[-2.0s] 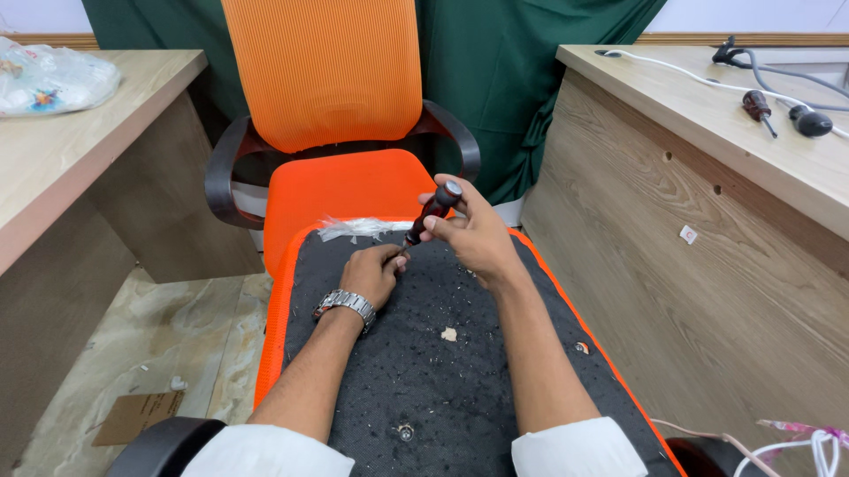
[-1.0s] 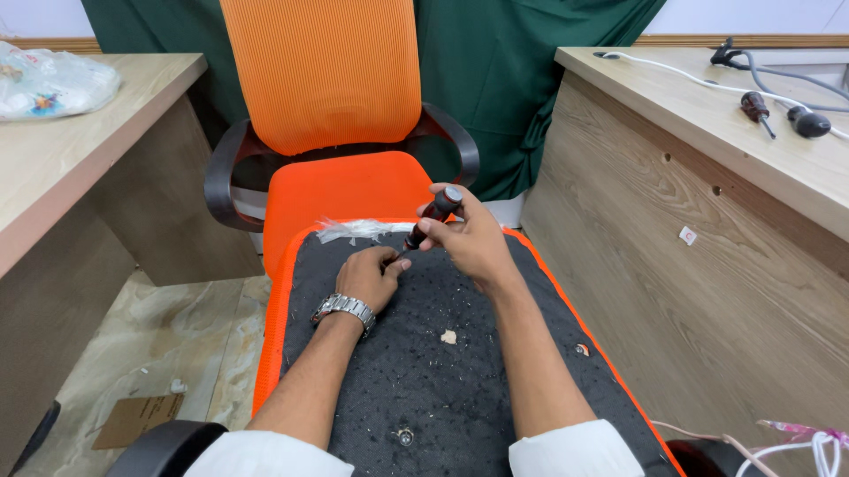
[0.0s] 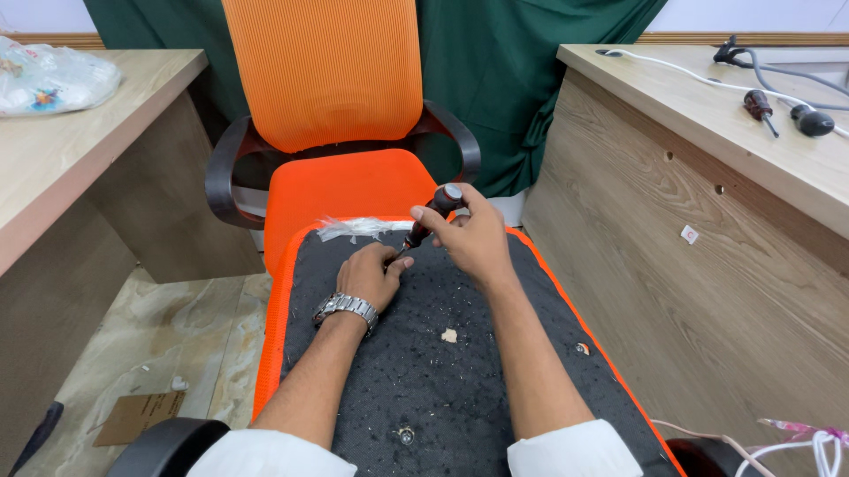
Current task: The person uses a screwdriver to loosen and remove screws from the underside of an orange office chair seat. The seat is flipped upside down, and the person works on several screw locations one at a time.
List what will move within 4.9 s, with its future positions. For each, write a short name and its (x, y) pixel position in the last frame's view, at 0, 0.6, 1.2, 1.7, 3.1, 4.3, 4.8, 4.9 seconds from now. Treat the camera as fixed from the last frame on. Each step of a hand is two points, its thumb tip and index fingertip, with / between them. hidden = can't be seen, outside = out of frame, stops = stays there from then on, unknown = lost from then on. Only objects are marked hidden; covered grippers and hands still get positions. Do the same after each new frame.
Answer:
right hand: (421, 217)/(437, 200) (420, 218)/(430, 199) (431, 217)/(437, 177) (430, 216)/(438, 177) (418, 225)/(431, 190) (420, 219)/(427, 189) (417, 218)/(437, 215) (420, 219)/(438, 223)

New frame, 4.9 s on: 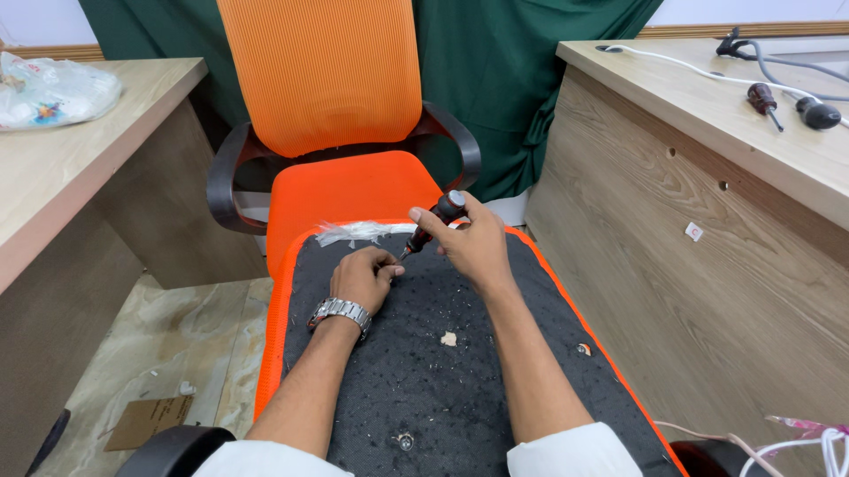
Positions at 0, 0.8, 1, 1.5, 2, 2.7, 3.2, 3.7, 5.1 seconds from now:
left hand: (398, 267)/(394, 266) (379, 257)/(378, 244) (360, 256)/(365, 244) (400, 269)/(391, 263) (401, 268)/(394, 263) (403, 266)/(393, 262) (401, 265)/(395, 260) stops
right hand: (416, 219)/(435, 222) (405, 233)/(431, 220) (417, 225)/(433, 196) (407, 233)/(421, 203) (412, 239)/(419, 205) (404, 228)/(425, 222) (415, 222)/(434, 203) (409, 224)/(423, 199) (409, 222)/(421, 179)

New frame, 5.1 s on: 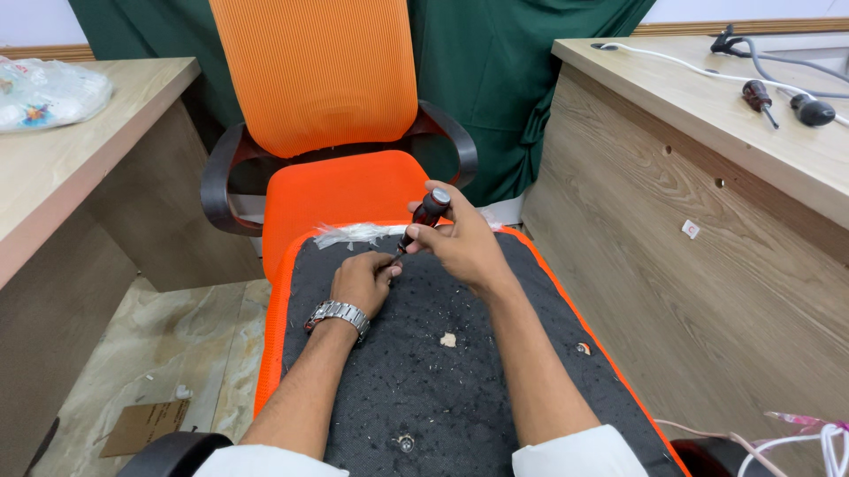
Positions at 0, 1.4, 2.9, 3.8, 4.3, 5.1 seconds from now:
right hand: (407, 223)/(418, 181) (409, 225)/(421, 209) (406, 222)/(414, 191) (399, 227)/(412, 191) (405, 227)/(415, 188) (405, 233)/(420, 189)

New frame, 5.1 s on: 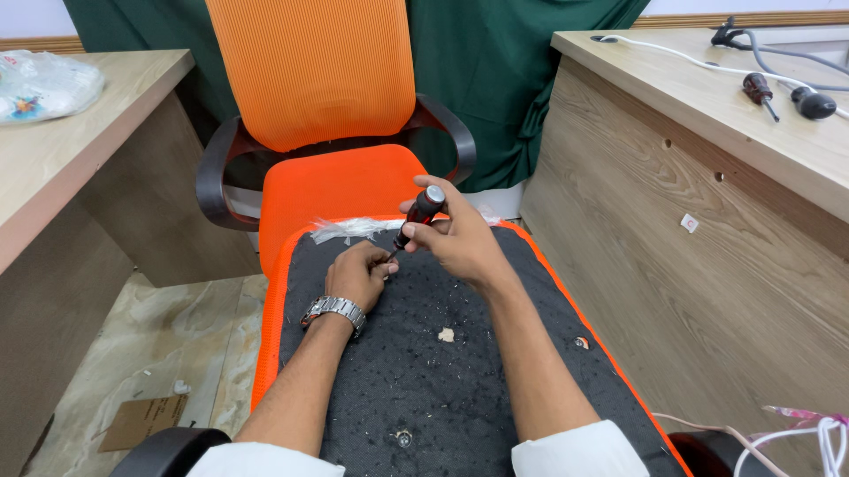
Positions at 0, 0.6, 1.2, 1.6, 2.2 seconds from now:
right hand: (402, 227)/(417, 183) (405, 219)/(411, 188) (395, 229)/(409, 214) stops

